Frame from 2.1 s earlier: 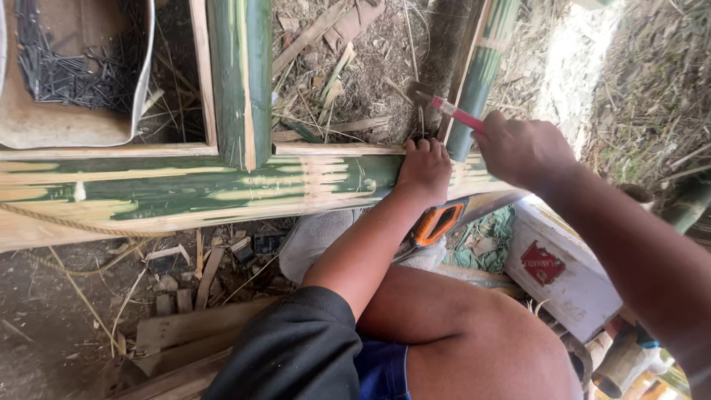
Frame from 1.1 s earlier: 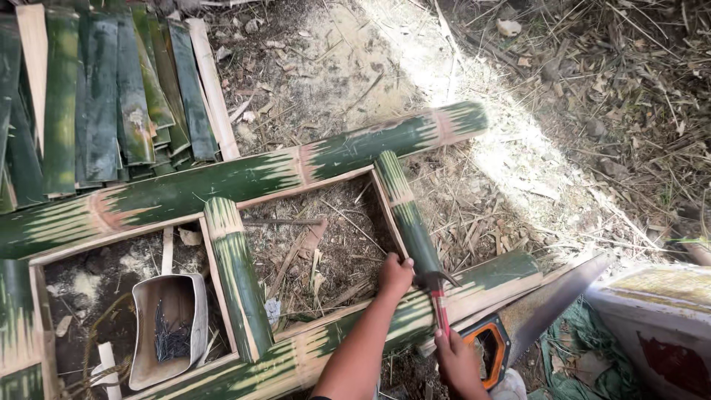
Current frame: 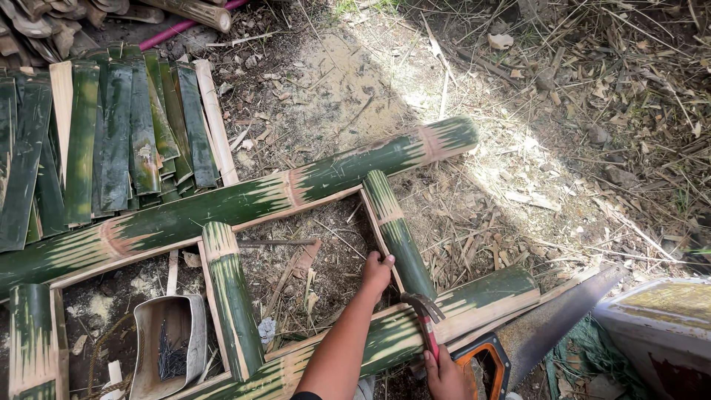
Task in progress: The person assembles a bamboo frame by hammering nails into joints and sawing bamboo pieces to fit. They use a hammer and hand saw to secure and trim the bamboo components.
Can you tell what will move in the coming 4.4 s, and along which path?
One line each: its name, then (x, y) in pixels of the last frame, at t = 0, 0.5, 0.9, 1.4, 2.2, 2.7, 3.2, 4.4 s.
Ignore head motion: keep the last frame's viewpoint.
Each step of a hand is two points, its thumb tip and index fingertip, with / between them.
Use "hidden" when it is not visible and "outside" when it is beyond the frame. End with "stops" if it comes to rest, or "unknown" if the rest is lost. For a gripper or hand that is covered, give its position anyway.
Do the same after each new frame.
red-handled claw hammer: (429, 329) (425, 325) (416, 294) (427, 287) (420, 269) (299, 306) (273, 354) (380, 275)
left hand: (392, 256)/(388, 256) (383, 233)/(378, 234) (387, 246)/(380, 251) (381, 244)/(376, 249) (372, 225)/(367, 226) (224, 334)/(220, 326) (190, 342)/(190, 341) (337, 245)/(336, 241)
right hand: (427, 353)/(430, 352) (426, 348)/(429, 347) (416, 319)/(416, 329) (422, 293)/(418, 309) (417, 285)/(413, 302) (304, 325)/(315, 342) (278, 373)/(281, 359) (380, 296)/(394, 297)

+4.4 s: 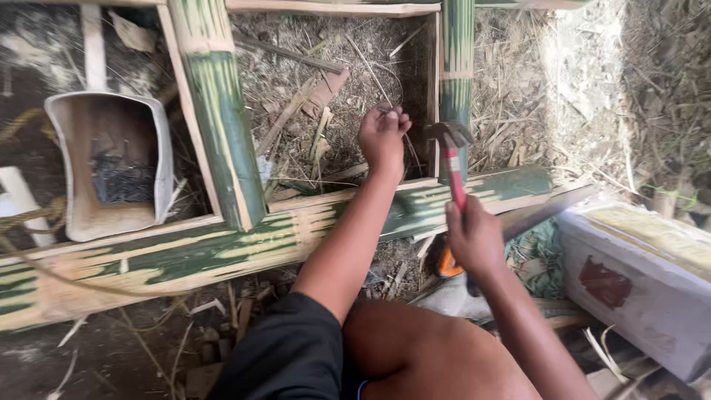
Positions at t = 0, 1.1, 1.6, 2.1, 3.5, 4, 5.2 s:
red-handled claw hammer: (455, 183) (387, 137) (393, 111) (378, 111) (411, 102) (386, 159) (403, 125)
left hand: (395, 113)/(393, 106) (423, 93)/(425, 91) (427, 90)/(430, 89) (423, 87)/(423, 83) (424, 100)/(429, 107) (442, 106)/(434, 110) (440, 113)/(436, 119)
right hand: (450, 209)/(460, 212) (406, 152)/(415, 141) (404, 131)/(421, 123) (397, 123)/(413, 117) (421, 126)/(438, 126) (398, 133)/(409, 131) (427, 125)/(443, 123)

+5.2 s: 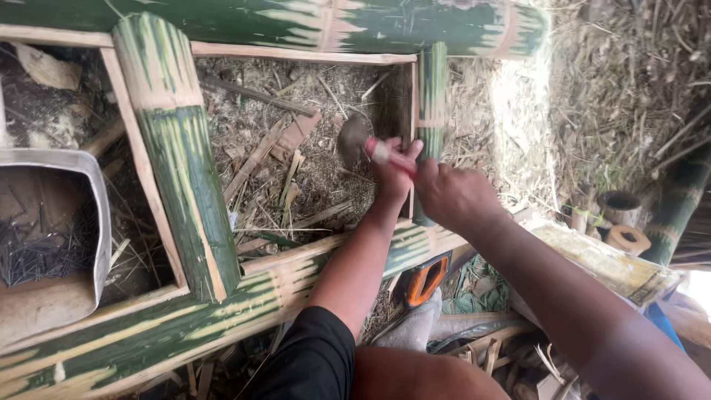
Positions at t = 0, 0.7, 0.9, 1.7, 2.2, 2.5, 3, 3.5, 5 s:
red-handled claw hammer: (391, 158) (456, 194) (439, 154) stops
hand saw with orange and black handle: (439, 273) (439, 273) (439, 273) (509, 259) (477, 256) (481, 273) stops
long thin bamboo strip: hidden hidden (468, 236) (468, 236) (468, 236) (436, 224) (463, 258) (478, 205) outside
left hand: (421, 134)/(415, 138) (413, 170)/(399, 167) (406, 174)/(396, 159) (462, 197)/(462, 171) (600, 383)/(608, 350) (436, 309)/(427, 296) (427, 280)/(422, 266) (537, 213)/(529, 198) outside
right hand: (422, 164)/(439, 163) (470, 224)/(481, 219) (467, 268)/(475, 259) (464, 289)/(467, 281) (418, 287)/(417, 281) (388, 239)/(381, 235) (408, 289)/(404, 275) (433, 297)/(442, 286) (207, 183)/(225, 178)

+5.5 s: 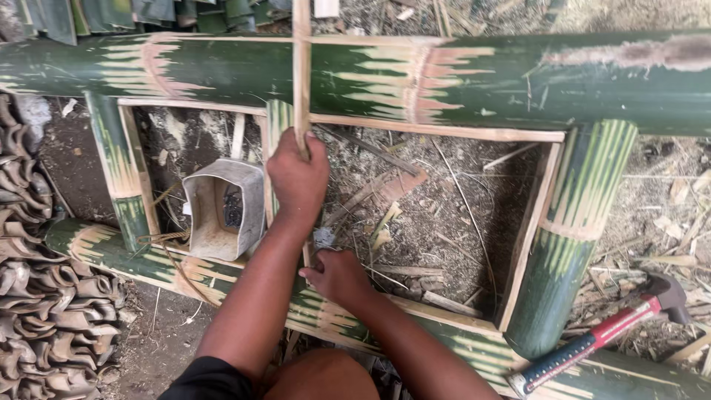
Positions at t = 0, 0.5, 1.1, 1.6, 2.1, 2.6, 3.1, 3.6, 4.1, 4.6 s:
long thin bamboo strip: (302, 122) (337, 172) outside (502, 365) (540, 302) (564, 337) (550, 357) (555, 364) (560, 375) (558, 381)
left hand: (309, 133)/(309, 137) (332, 142)/(333, 144) (517, 391)/(513, 374) (507, 352)/(512, 332) (599, 339)/(607, 321) (587, 347)/(580, 327) (588, 374)/(574, 358) outside/(576, 345) outside/(579, 361) outside/(578, 356)
right hand: (303, 276)/(320, 273) (315, 289)/(339, 276) outside/(575, 394) (559, 391)/outside outside outside outside outside outside outside

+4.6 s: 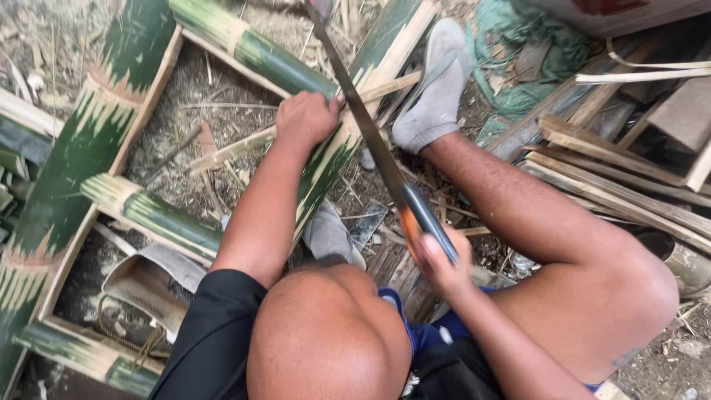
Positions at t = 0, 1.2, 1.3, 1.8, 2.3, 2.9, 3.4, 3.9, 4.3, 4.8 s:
hand saw with orange and black handle: (380, 153) (361, 107) (363, 109) (375, 134) (392, 156) (435, 101) (486, 45) (458, 5) stops
long thin bamboo strip: (309, 120) (315, 123) (315, 123) (318, 127) (319, 126) (314, 131) (293, 112) (272, 127) (224, 151) (226, 166)
short cut bamboo strip: hidden hidden hidden hidden hidden hidden hidden hidden (401, 98) (280, 61)
left hand: (342, 95)/(321, 108) (347, 97)/(330, 115) (346, 95)/(329, 113) (348, 97)/(330, 117) (349, 94)/(332, 115) (348, 102)/(328, 121) (316, 87)/(307, 94) (289, 121)/(283, 131) (264, 121)/(255, 136) (280, 63)/(284, 75)
right hand: (424, 239)/(422, 245) (386, 177)/(391, 177) (395, 178)/(395, 185) (410, 207)/(411, 213) (426, 231)/(423, 211) (472, 184)/(454, 176) (473, 96)/(493, 95) (342, 114)/(360, 123) (321, 97)/(348, 100) (284, 76)/(273, 51)

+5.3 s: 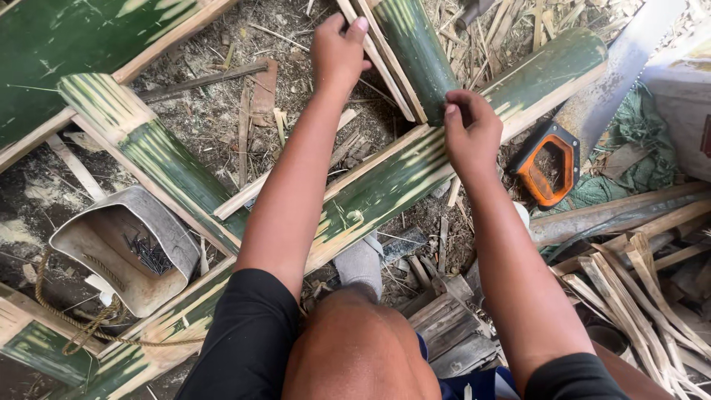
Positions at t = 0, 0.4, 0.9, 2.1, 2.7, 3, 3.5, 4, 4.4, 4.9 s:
red-handled claw hammer: (475, 9) (475, 9) (475, 9) (475, 9) (475, 9) outside (471, 120) (281, 316) (281, 315) (300, 316)
long thin bamboo strip: (272, 178) (272, 178) (272, 178) (399, 107) (425, 97) (399, 115) (299, 171) (237, 243) (267, 238) (267, 238)
short cut bamboo strip: (383, 64) (388, 58) (547, 66) (642, 121) stops
left hand: (362, 24)/(363, 26) (386, 36)/(379, 52) (376, 118)/(360, 99) (383, 139)/(369, 111) (433, 139)/(413, 117) (400, 145)/(410, 131) (308, 244)/(300, 221) (263, 265)/(265, 258) (188, 317)/(181, 307) (155, 250)/(162, 246)
right hand: (452, 110)/(451, 100) (430, 123)/(428, 112) (526, 141)/(531, 128) (453, 182)/(443, 173) (439, 147)/(437, 143) outside/(474, 1) (496, 94)/(498, 48) (300, 309)/(319, 295) (313, 296)/(324, 290) (331, 301)/(348, 300)

